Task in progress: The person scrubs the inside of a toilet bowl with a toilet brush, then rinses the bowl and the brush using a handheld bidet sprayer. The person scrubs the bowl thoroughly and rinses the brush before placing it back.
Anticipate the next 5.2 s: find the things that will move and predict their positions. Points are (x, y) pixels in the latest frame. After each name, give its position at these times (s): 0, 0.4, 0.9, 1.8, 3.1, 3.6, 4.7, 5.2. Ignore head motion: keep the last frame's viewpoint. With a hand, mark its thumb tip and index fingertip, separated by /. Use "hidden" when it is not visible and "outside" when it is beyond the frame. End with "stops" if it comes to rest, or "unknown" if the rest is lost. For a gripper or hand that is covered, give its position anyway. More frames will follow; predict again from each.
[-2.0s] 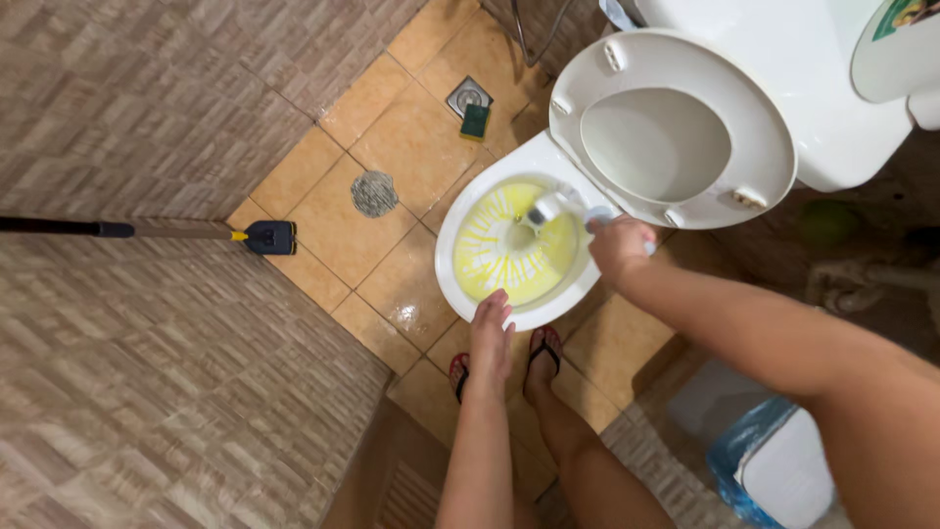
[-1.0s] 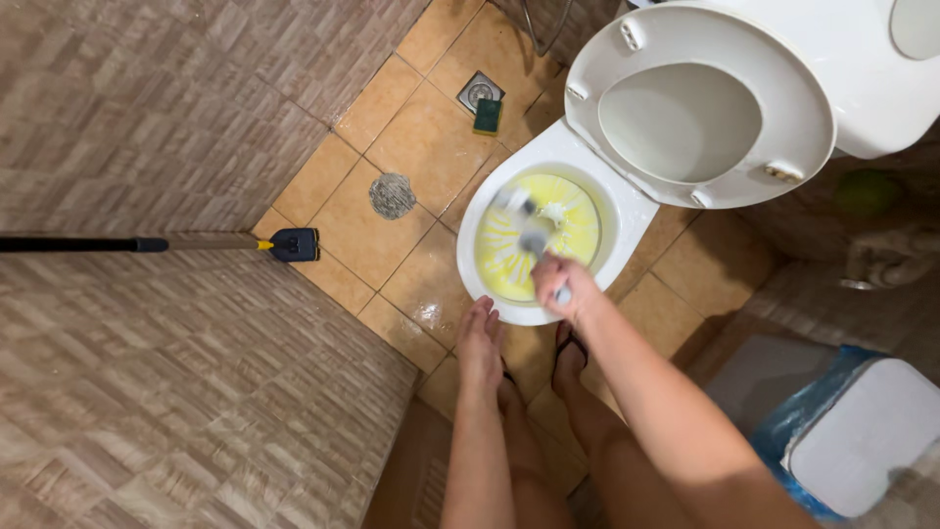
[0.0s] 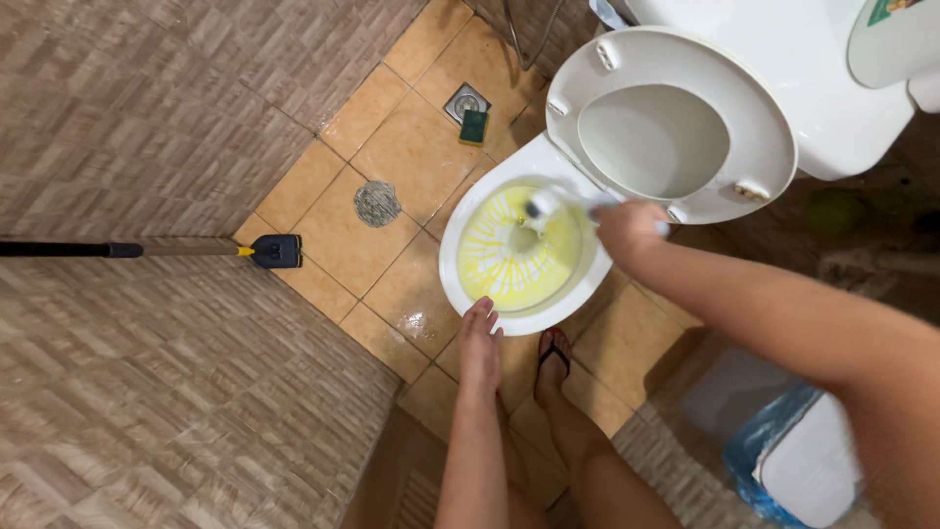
white toilet brush with grey handle: (590, 209) (598, 274) (497, 308) (600, 274) (595, 239) (546, 307) (497, 298) (561, 279)
left hand: (479, 309)/(486, 299) (477, 313)/(484, 302) (473, 318)/(479, 306) (475, 317)/(481, 307) (475, 303)/(480, 295) (472, 298)/(476, 290) (460, 315)/(466, 307) (457, 311)/(463, 301)
right hand: (623, 238)/(609, 212) (612, 295)/(609, 287) (519, 328)/(510, 324) (624, 314)/(621, 297) (624, 271)/(615, 256) (575, 320)/(580, 309) (509, 316)/(503, 320) (585, 304)/(585, 293)

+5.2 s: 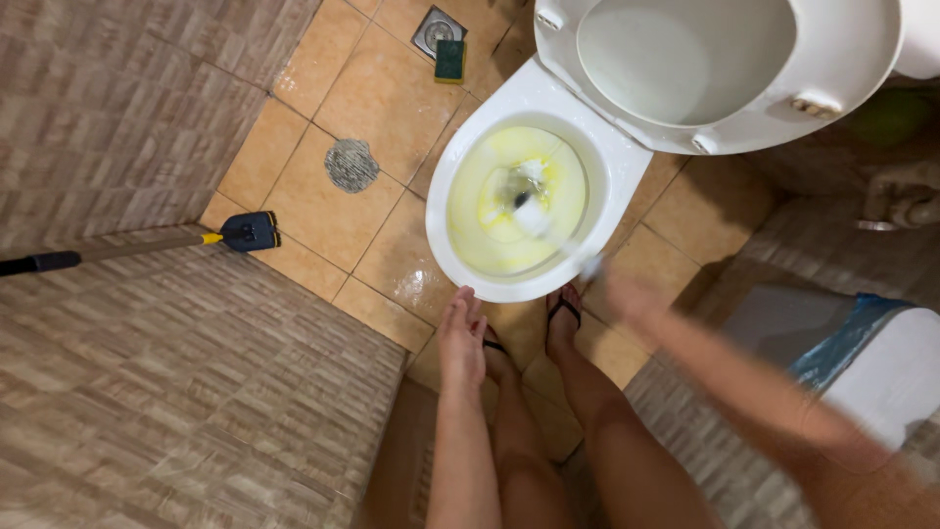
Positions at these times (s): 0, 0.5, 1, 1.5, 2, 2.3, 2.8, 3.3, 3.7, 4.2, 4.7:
white toilet brush with grey handle: (576, 254) (570, 219) (491, 231) (496, 254) (550, 278) (566, 286) (559, 299) (636, 247) (636, 204) (636, 209) (595, 305)
left hand: (458, 302)/(465, 288) (447, 310)/(454, 297) (439, 310)/(447, 296) (448, 308)/(454, 295) (463, 300)/(469, 288) (466, 310)/(473, 298) (480, 313)/(488, 301) (504, 319)/(510, 306) (509, 318)/(514, 303) (513, 319)/(519, 306) (506, 311)/(513, 298)
right hand: (606, 283)/(605, 269) (599, 257)/(597, 227) (488, 273)/(484, 271) (501, 278)/(499, 291) (569, 313)/(577, 309) (583, 322)/(590, 314) (592, 328)/(594, 312) (670, 280)/(673, 262) (681, 236)/(679, 206) (680, 236)/(686, 219) (618, 329)/(617, 315)

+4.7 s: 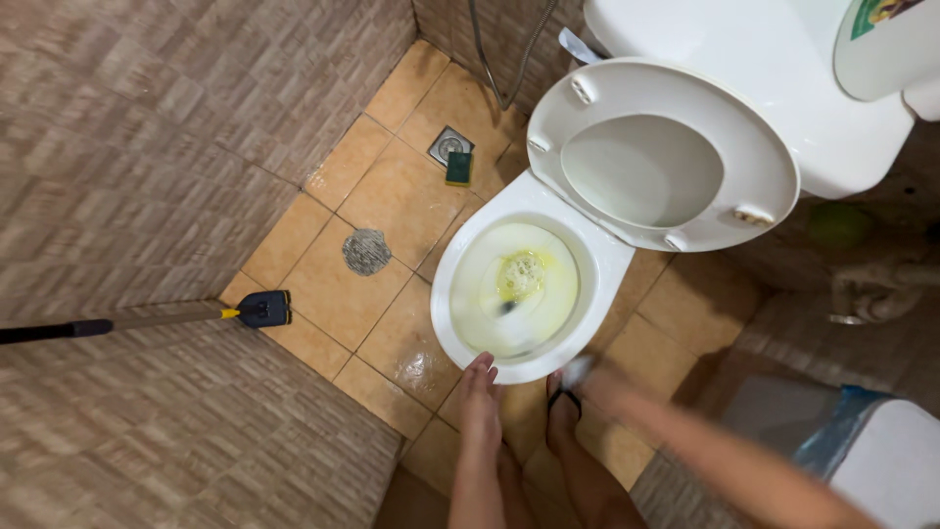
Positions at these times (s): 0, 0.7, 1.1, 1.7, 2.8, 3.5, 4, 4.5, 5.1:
white toilet brush with grey handle: (564, 361) (471, 343) (465, 340) (478, 310) (561, 265) (492, 323) (476, 372) (546, 297) (523, 287)
left hand: (479, 365)/(486, 354) (451, 363)/(457, 350) (445, 360)/(450, 347) (449, 363)/(453, 350) (457, 341)/(462, 331) (446, 348)/(450, 337) (450, 351)/(454, 339) (444, 352)/(449, 340) (451, 346)/(457, 337)
right hand: (586, 384)/(585, 371) (473, 378)/(472, 393) (474, 363)/(466, 383) (482, 350)/(478, 346) (593, 276)/(560, 256) (500, 349)/(494, 358) (491, 389)/(487, 393) (583, 308)/(566, 306) (529, 294)/(540, 312)

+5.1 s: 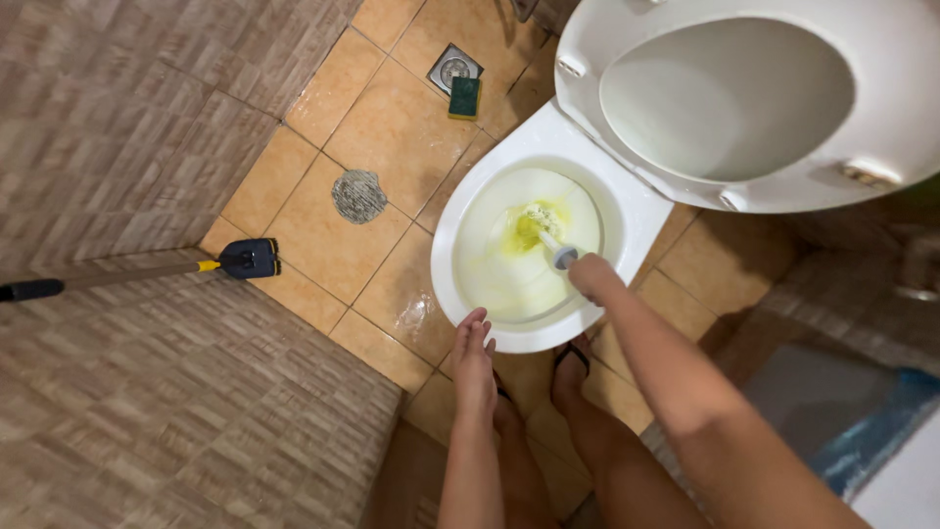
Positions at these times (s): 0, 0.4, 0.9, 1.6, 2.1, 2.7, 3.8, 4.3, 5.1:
white toilet brush with grey handle: (560, 251) (552, 264) (561, 262) (546, 297) (544, 252) (559, 270) (527, 222) (533, 222) (524, 249)
left hand: (475, 324)/(481, 311) (474, 324)/(479, 311) (479, 322)/(484, 310) (473, 332)/(479, 319) (474, 324)/(478, 312) (486, 321)/(492, 307) (480, 190)/(484, 189) (513, 183)/(514, 182) (485, 161)/(490, 166)
right hand: (566, 260)/(577, 281) (572, 287)/(570, 289) (578, 272)/(573, 295) (559, 312)/(574, 343) (552, 272)/(549, 272) (588, 296)/(584, 304) (508, 240)/(512, 242) (525, 240)/(523, 244) (487, 273)/(511, 266)

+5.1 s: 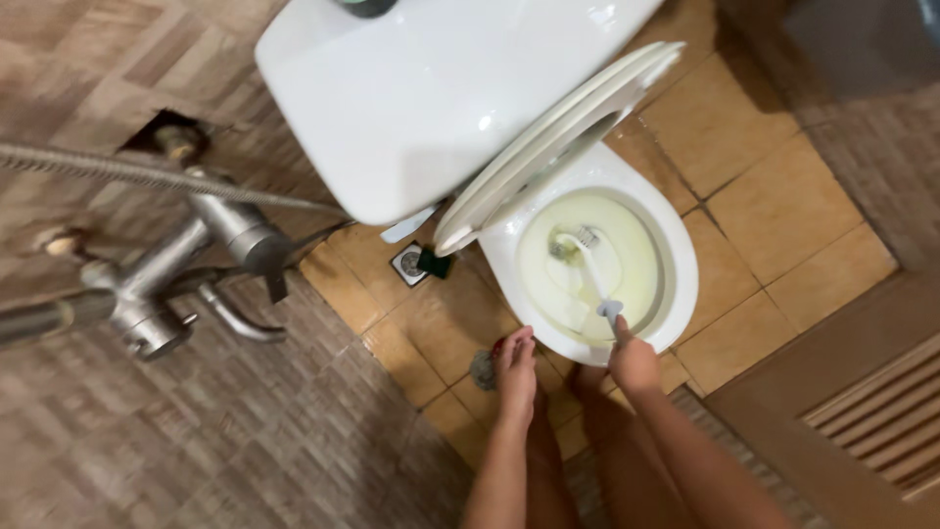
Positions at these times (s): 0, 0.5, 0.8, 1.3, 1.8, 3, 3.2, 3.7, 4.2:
white toilet brush with grey handle: (604, 295) (591, 292) (626, 303) (618, 313) (576, 280) (607, 264) (589, 281) (612, 258) (604, 283)
left hand: (529, 339)/(531, 329) (543, 328)/(546, 318) (541, 322)/(545, 313) (542, 330)/(544, 321) (529, 329)/(534, 321) (525, 337)/(532, 331) (529, 335)/(534, 328) (532, 328)/(538, 322) (520, 335)/(523, 324)
right hand: (622, 343)/(618, 313) (598, 333)/(598, 307) (637, 348)/(640, 320) (628, 359)/(631, 337) (576, 303)/(576, 288) (638, 282)/(629, 274) (602, 306)/(600, 297) (634, 270)/(624, 268) (617, 310)/(616, 291)

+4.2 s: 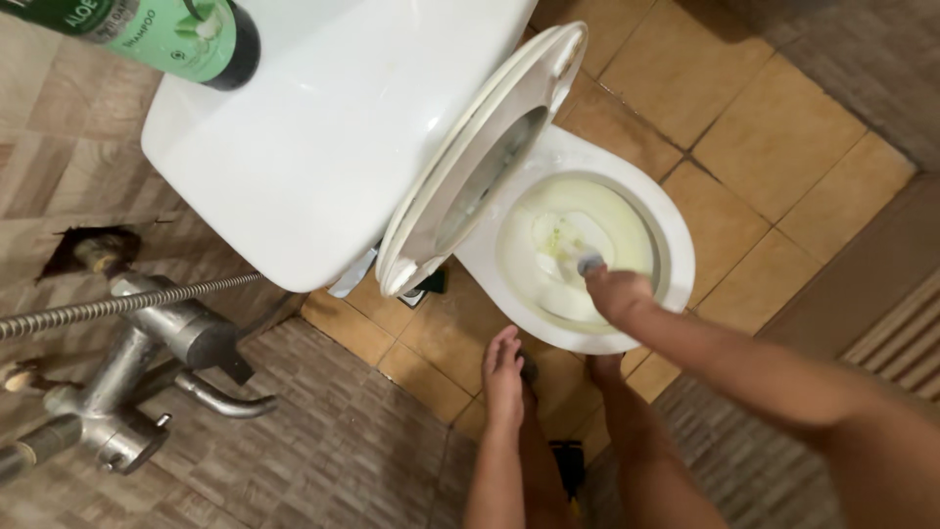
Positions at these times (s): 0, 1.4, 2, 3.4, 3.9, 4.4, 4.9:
white toilet brush with grey handle: (587, 263) (524, 309) (538, 315) (636, 347) (694, 294) (645, 227) (689, 253)
left hand: (510, 341)/(513, 328) (498, 358)/(500, 342) (502, 363)/(509, 349) (533, 345)/(538, 331) (542, 338)/(549, 325) (540, 330)/(545, 316) (551, 333)/(558, 320)
right hand: (607, 288)/(602, 268) (529, 334)/(527, 338) (543, 333)/(543, 332) (676, 381)/(675, 350) (736, 328)/(724, 295) (690, 250)/(673, 227) (735, 287)/(718, 254)

